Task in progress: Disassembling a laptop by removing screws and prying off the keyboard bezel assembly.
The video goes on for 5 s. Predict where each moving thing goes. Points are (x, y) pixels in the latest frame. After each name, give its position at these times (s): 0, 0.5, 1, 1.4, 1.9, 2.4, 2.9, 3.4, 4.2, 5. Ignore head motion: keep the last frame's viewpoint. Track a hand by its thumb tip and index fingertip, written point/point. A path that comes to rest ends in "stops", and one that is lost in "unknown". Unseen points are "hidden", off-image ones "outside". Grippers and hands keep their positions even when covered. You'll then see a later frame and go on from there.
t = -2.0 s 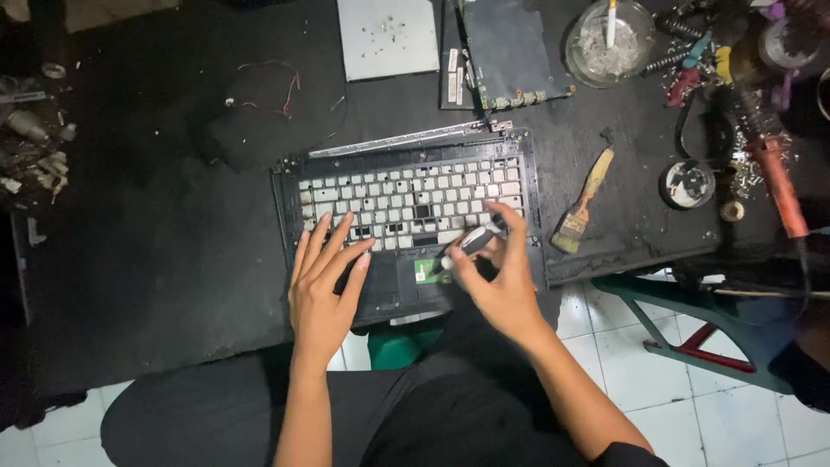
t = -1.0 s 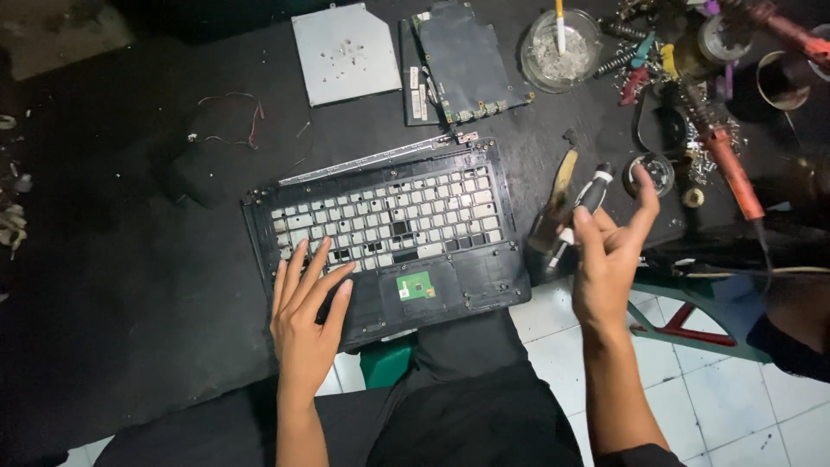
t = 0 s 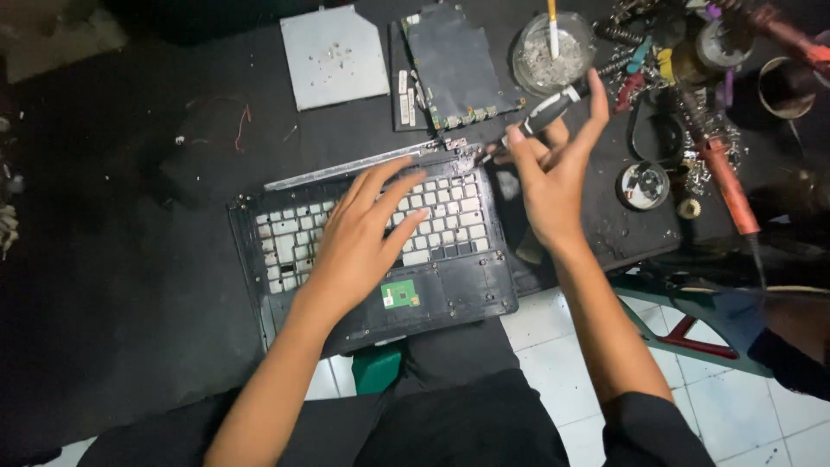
black laptop keyboard bezel with touchpad: (376, 257) (367, 258) (116, 370) outside (386, 361) (441, 253) (441, 247) (444, 242) (442, 244) (437, 243)
black and white screwdriver: (542, 115) (613, 258) (475, 282) (423, 319) (585, 288) (628, 213) (432, 243) (367, 235) (367, 232) (358, 239)
left hand: (422, 213)/(423, 176) (418, 177)/(416, 168) (76, 216)/(56, 186) outside (273, 271)/(308, 245) (307, 249)/(304, 207) (329, 247)/(300, 225) (334, 243)/(305, 213) (332, 242)/(303, 221) (329, 237)/(303, 206)
right hand: (516, 129)/(591, 77) (594, 281)/(677, 225) (475, 314)/(441, 297) (435, 364)/(392, 343) (572, 319)/(553, 318) (600, 237)/(590, 256) (397, 255)/(461, 203) (352, 234)/(396, 223) (355, 232)/(398, 236) (337, 232)/(372, 242)

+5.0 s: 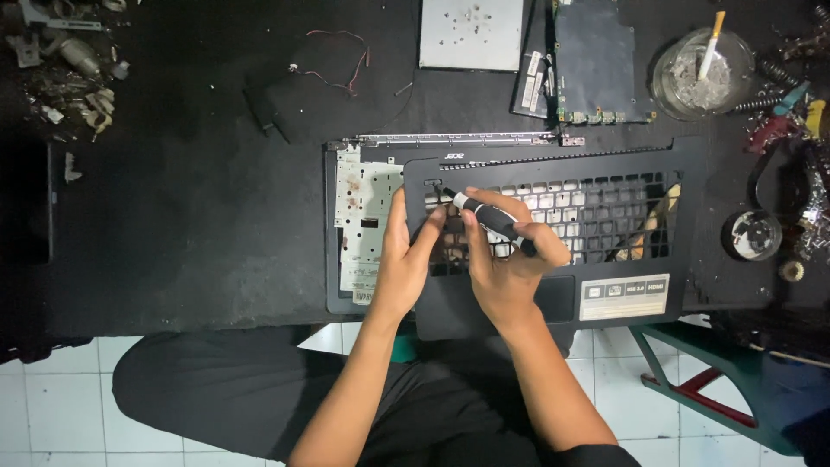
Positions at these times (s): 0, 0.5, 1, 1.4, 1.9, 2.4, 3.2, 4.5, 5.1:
black laptop keyboard bezel with touchpad: (550, 241) (548, 241) (548, 239) (542, 238) (540, 244) (539, 246) (541, 252) (494, 235) (505, 220)
black and white screwdriver: (490, 218) (502, 217) (502, 216) (494, 210) (478, 195) (478, 192) (501, 227) (580, 307) (578, 326)
left hand: (443, 207)/(412, 168) (448, 205)/(404, 178) (446, 202)/(404, 174) (438, 210)/(397, 187) (435, 210)/(407, 175) (434, 215)/(432, 194) (438, 219)/(432, 188) (521, 372)/(547, 371) (538, 387)/(560, 336)
right hand: (463, 204)/(512, 225) (482, 204)/(532, 226) (480, 204)/(528, 226) (476, 200)/(522, 217) (464, 202)/(463, 185) (465, 199)/(470, 182) (490, 233)/(520, 223) (582, 361)/(536, 338) (575, 347)/(544, 349)

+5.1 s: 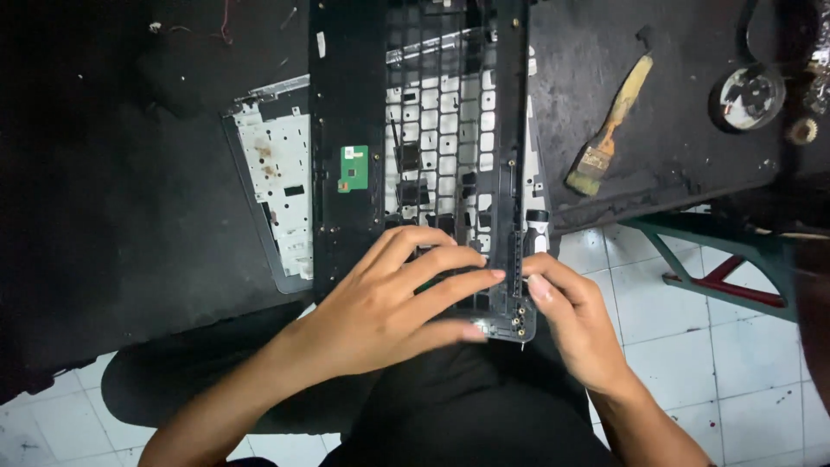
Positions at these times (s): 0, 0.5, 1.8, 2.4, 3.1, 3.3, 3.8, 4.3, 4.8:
black laptop keyboard bezel with touchpad: (421, 149) (430, 144) (441, 117) (372, 196) (293, 237) (298, 236) (295, 224) (299, 228) (294, 236)
black and white screwdriver: (536, 253) (549, 255) (602, 213) (606, 159) (685, 327) (662, 299) (628, 264) (623, 262) (649, 215)
left hand: (482, 333)/(496, 273) (493, 287)/(514, 277) (546, 255)/(551, 252) (451, 196)/(489, 202) (379, 206)/(450, 151) (383, 200)/(441, 162) (391, 188)/(440, 156) (377, 183)/(439, 162) (450, 213)/(435, 171)
right hand: (533, 277)/(504, 285) (542, 286)/(521, 277) (582, 250)/(559, 236) (574, 239)/(549, 220) (600, 294)/(670, 328) (600, 269)/(696, 301) (570, 240)/(646, 254) (556, 240)/(579, 216) (637, 213)/(690, 214)

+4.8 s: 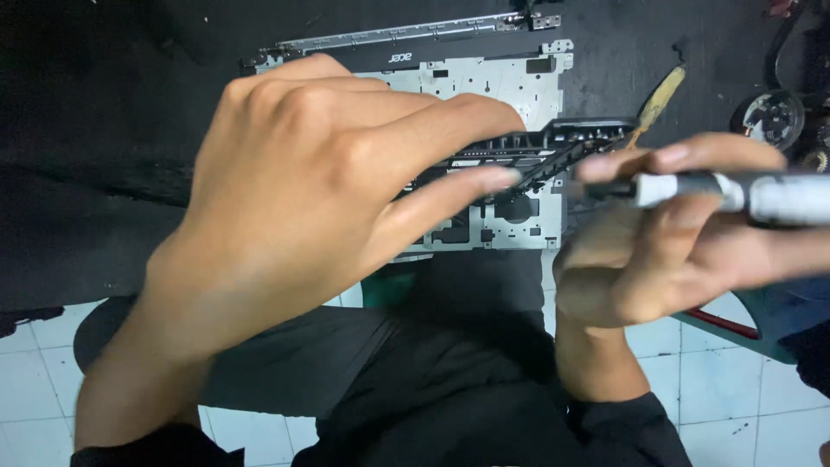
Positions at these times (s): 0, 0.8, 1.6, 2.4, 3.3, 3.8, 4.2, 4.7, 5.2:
black laptop keyboard bezel with touchpad: (337, 175) (352, 165) (360, 166) (357, 165) (361, 166) (356, 165) stops
black and white screwdriver: (720, 193) (721, 170) (717, 263) (740, 177) (753, 171) (750, 180) (761, 175) (773, 179) (694, 248)
left hand: (506, 172)/(497, 126) (493, 137)/(491, 114) (493, 129)/(524, 96) (502, 137)/(520, 102) (502, 125)/(524, 99) (503, 118)/(525, 99) (462, 106)/(516, 103) (503, 108)/(519, 102) (525, 120)/(526, 91)
right hand: (709, 190)/(765, 195) (680, 193)/(822, 236) (674, 228)/(811, 321) (708, 162)/outside (699, 149)/outside (699, 156)/outside (695, 135)/(746, 126) (712, 165)/(786, 159) (658, 223)/(778, 251)

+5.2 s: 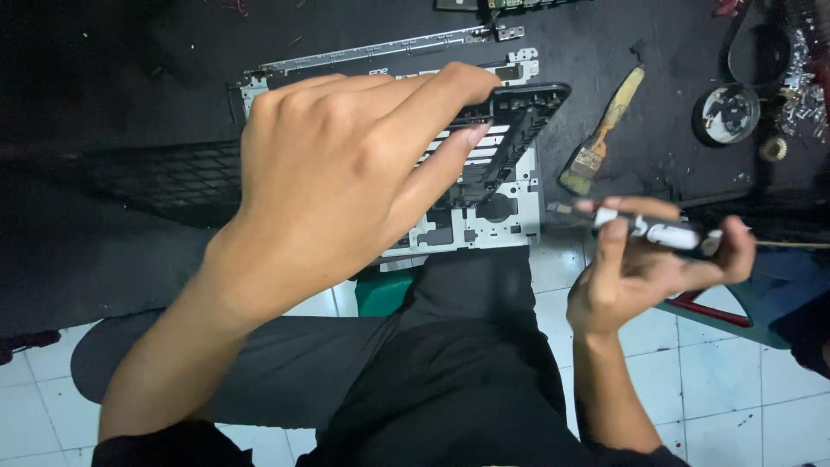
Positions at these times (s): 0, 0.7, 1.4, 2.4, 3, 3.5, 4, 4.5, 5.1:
black laptop keyboard bezel with touchpad: (324, 169) (324, 165) (315, 162) outside (346, 272) (401, 269) (434, 224) (411, 212) (394, 191)
black and white screwdriver: (652, 231) (531, 298) (468, 296) (507, 285) (516, 281) (541, 280) (603, 244) (676, 244) (597, 244)
left hand: (478, 120)/(475, 94) (449, 120)/(509, 63) (453, 116)/(478, 76) outside (322, 149)/(315, 119) (314, 139)/(341, 90) (366, 186)/(481, 167) (338, 192)/(444, 158) (329, 189)/(412, 133)
right hand: (620, 210)/(722, 227) (500, 298)/(570, 288) (449, 301)/(485, 282) (485, 288)/(526, 267) (517, 302)/(500, 308) (547, 303)/(512, 309) (606, 268)/(592, 295) (639, 260)/(734, 208) (550, 242)/(660, 238)

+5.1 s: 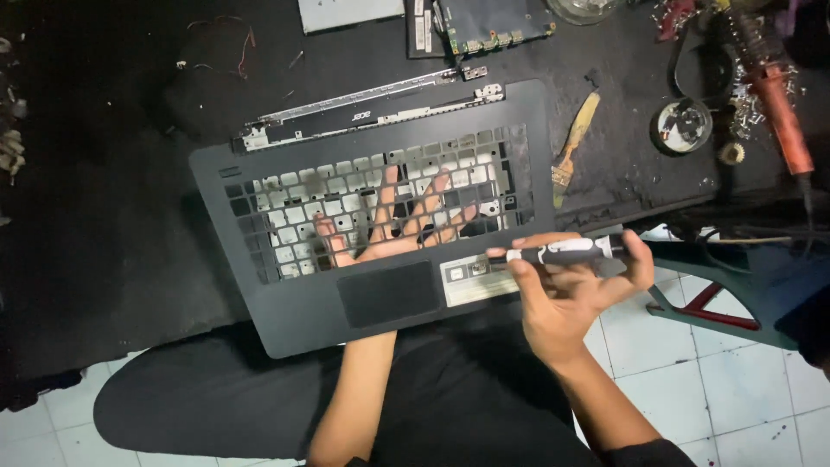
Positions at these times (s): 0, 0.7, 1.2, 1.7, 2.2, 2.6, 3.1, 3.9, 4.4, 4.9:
black laptop keyboard bezel with touchpad: (379, 218) (376, 218) (353, 242) (325, 285) (354, 270) (378, 256) (414, 210) (434, 178) (456, 130) (456, 135)
black and white screwdriver: (560, 252) (523, 240) (533, 242) (515, 265) (539, 253) (562, 248) hidden hidden (600, 182) (598, 187)
left hand: (320, 220)/(392, 166) (322, 222)/(397, 167) (306, 242)/(380, 182) (272, 283)/(338, 234) (232, 298)/(288, 270) (271, 296)/(275, 275) (294, 227)/(302, 204) (303, 209)/(306, 178) (365, 271)/(353, 274) (373, 242)/(353, 204)
right hand: (522, 253)/(610, 242) (485, 246)/(567, 222) (493, 256)/(583, 218) (530, 303)/(503, 276) (522, 289)/(500, 308) (515, 285)/(512, 289) (558, 236)/(565, 254) (569, 216)/(563, 226) (582, 200)/(559, 219) (576, 214)/(558, 233)

